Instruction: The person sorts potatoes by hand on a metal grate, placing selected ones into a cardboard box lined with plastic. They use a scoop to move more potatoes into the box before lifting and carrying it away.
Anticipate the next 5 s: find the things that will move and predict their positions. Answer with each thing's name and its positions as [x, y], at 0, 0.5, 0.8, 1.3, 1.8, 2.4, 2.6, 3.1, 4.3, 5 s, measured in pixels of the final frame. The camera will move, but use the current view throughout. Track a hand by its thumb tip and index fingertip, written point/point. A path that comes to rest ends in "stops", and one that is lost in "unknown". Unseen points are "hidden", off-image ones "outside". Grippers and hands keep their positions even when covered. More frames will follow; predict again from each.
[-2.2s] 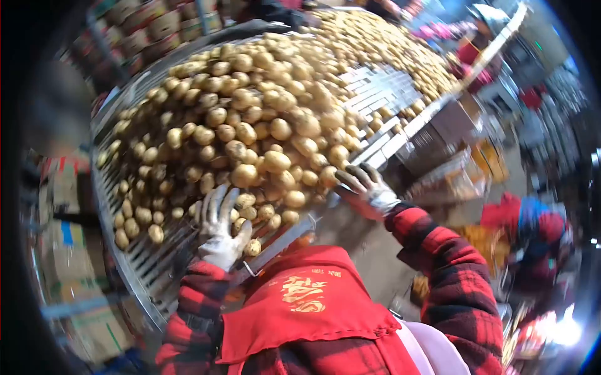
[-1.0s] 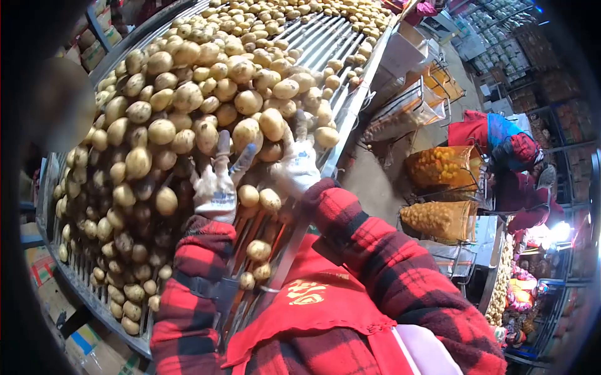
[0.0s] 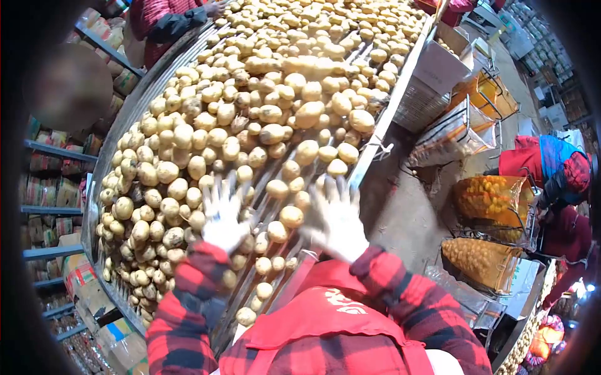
heap of yellow potatoes: [244, 127] [235, 119] [265, 86] [303, 41] [327, 32] [282, 47] [186, 160] stops
left hand: [252, 214]/[247, 179] [282, 167]/[281, 133] [293, 114]/[307, 96] [331, 55]/[340, 39] [357, 69]/[358, 57] [332, 43]/[321, 29] [372, 100]/[374, 77] [382, 143]/[393, 122] [358, 227]/[357, 227] [366, 229]/[365, 231]
right hand: [305, 226]/[314, 182] [307, 180]/[324, 139] [326, 123]/[339, 90] [347, 58]/[349, 35] [393, 51]/[396, 25] [382, 24]/[387, 12] [423, 72]/[432, 62] [411, 228]/[413, 222] [345, 176]/[346, 176] [348, 197]/[345, 200]

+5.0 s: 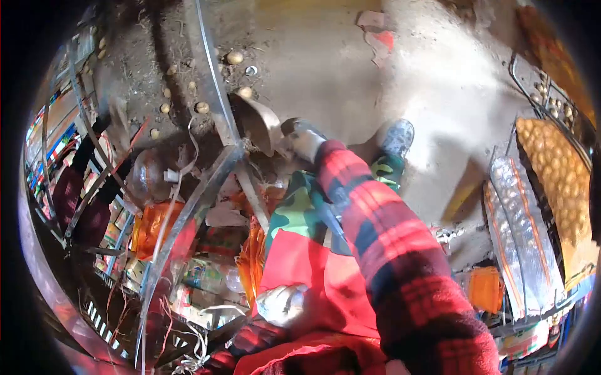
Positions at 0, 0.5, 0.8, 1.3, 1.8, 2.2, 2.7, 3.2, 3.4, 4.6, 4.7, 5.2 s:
white plastic scoop: [256, 124] [301, 173] [375, 356] outside outside outside outside outside [228, 369] [188, 358] [179, 359] [113, 361]
heap of yellow potatoes: [134, 239] [134, 239] [134, 239] [134, 239] [134, 239] [134, 239] [134, 239] [134, 239] outside [146, 344] [136, 347] [89, 364]
left hand: [299, 294]/[303, 288] [302, 297]/[299, 291] [293, 285]/[305, 273] outside outside outside outside/[241, 373] outside/[238, 374] outside/[236, 372] [200, 357]/[194, 351] [192, 359]/[187, 351] [118, 367]/[110, 350]
right hand: [280, 146]/[281, 147] [314, 216]/[315, 222] outside/[363, 369] outside outside outside outside outside [242, 366]/[238, 364] [193, 370]/[191, 367] [182, 373]/[182, 370] [119, 370]/[119, 366]

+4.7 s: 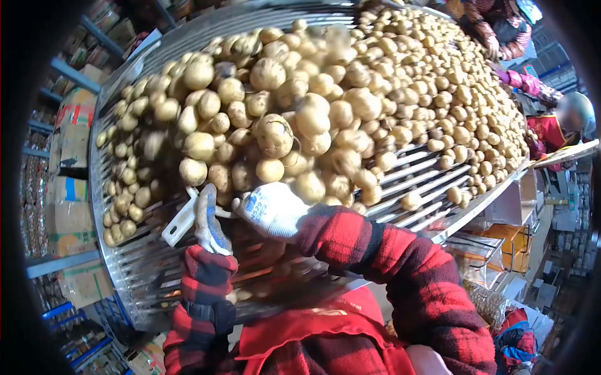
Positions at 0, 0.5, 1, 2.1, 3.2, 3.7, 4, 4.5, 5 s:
white plastic scoop: [225, 192] [363, 102] [489, 53] [160, 299] [439, 91] [478, 43] [344, 136] [169, 272] [195, 162]
heap of yellow potatoes: [282, 117] [421, 87] [463, 100] [463, 100] [470, 86] [503, 98] [503, 98] [503, 98] [274, 96]
left hand: [213, 213]/[195, 192] [354, 97]/[340, 84] [485, 67]/[461, 50] [147, 320]/[149, 313] [441, 100]/[436, 98] [477, 64]/[474, 53] [321, 182]/[314, 171] [166, 302]/[168, 289] [185, 174]/[188, 174]
right hand: [247, 215]/[249, 213] [380, 133]/[376, 133] [496, 55]/[488, 48] [196, 317]/[191, 311] [471, 113]/[468, 109] [478, 87]/[478, 78] [396, 167]/[386, 159] [205, 277]/[201, 273] [250, 168]/[245, 161]

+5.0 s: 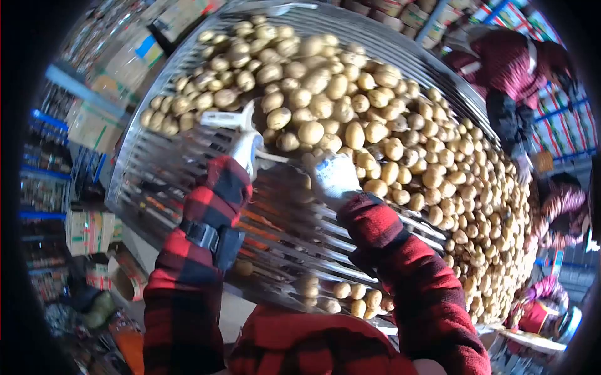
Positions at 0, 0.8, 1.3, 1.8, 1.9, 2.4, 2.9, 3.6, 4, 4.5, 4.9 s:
white plastic scoop: [274, 133] [532, 199] [549, 189] [162, 145] [128, 152] [142, 123] [228, 105] [429, 170] [493, 185] [549, 213] [258, 112]
heap of yellow potatoes: [366, 131] [497, 236] [371, 140] [371, 140] [371, 140] [347, 121] [366, 136] [441, 225] [447, 232] [439, 219] [439, 219]
left hand: [257, 133]/[259, 135] [534, 200]/[527, 176] [515, 196]/[513, 179] [144, 171]/[143, 164] [114, 175]/[108, 172] [130, 136]/[130, 132] [219, 122]/[224, 115] [406, 168]/[407, 172] [474, 178]/[475, 169] [542, 195]/[539, 172] [214, 131]/[216, 117]
right hand: [313, 178]/[313, 169] [500, 225]/[504, 221] [511, 213]/[517, 207] [356, 244]/[353, 235] [355, 250]/[352, 241] [400, 296]/[403, 286] [389, 319]/[408, 305] [387, 321]/[405, 307] [391, 331]/[403, 316] [398, 332]/[405, 321] [394, 327]/[402, 317]

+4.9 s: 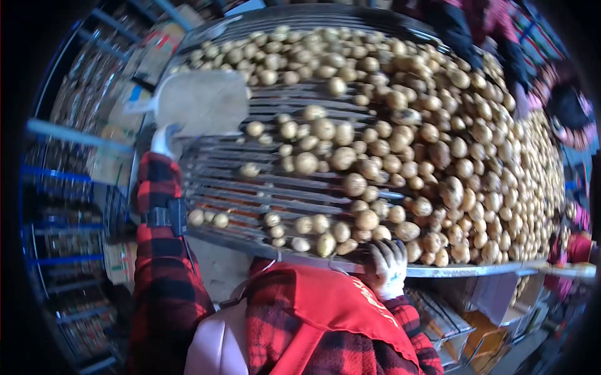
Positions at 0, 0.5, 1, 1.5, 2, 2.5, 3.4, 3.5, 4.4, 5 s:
white plastic scoop: [200, 103] [220, 167] [390, 54] [249, 80] [189, 157] stops
heap of yellow potatoes: [432, 150] [432, 150] [470, 157] [452, 156] stops
large oval potato: hidden hidden hidden hidden hidden hidden [409, 189] [427, 203] [522, 283] [515, 335]
small oval potato: hidden hidden hidden hidden hidden hidden [445, 191] [462, 205] [503, 343] hidden
left hand: [174, 123]/[178, 117] [198, 186]/[205, 179] [372, 94]/[353, 95] [228, 102]/[236, 95] [295, 166]/[300, 144] [468, 223]/[471, 195] [418, 170]/[421, 164] [439, 185]/[443, 177] [531, 271]/[527, 275] [534, 312]/[530, 308]
right hand: [371, 261]/[373, 245] [266, 234]/[263, 219] [352, 222]/[356, 207] [370, 256]/[377, 242] [376, 264]/[387, 252] [475, 285]/[485, 275] [448, 189]/[438, 170] [460, 207]/[453, 180] [510, 342]/[510, 336] [520, 338]/[519, 330]

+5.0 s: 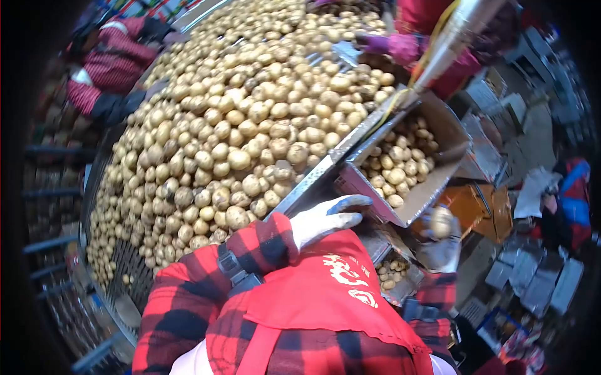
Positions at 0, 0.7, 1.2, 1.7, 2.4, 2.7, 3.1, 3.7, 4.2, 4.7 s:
large round speckled potato: hidden [225, 220] [335, 223] [435, 221] hidden hidden hidden hidden hidden hidden
oblong brownish potato: hidden hidden hidden hidden [209, 187] [226, 212] [294, 215] [411, 217] hidden hidden
round yellow potato: hidden hidden hidden hidden [180, 234] [180, 234] [188, 241] [417, 190] hidden hidden
left hand: [359, 222]/[370, 206] [252, 240]/[258, 226] [244, 222]/[250, 206] [262, 232]/[268, 212] [220, 256]/[218, 243] [204, 252]/[201, 236] [177, 245]/[181, 235] [278, 212]/[286, 192] [272, 222]/[277, 208] [160, 183]/[151, 170]
right hand: [453, 218]/[445, 206] [230, 174]/[223, 157] [381, 164]/[365, 159] [429, 219]/[433, 208] [211, 189]/[209, 180] [219, 213]/[214, 204] [213, 229]/[204, 212] [424, 200]/[411, 187] [296, 170]/[297, 154] [269, 95]/[263, 74]

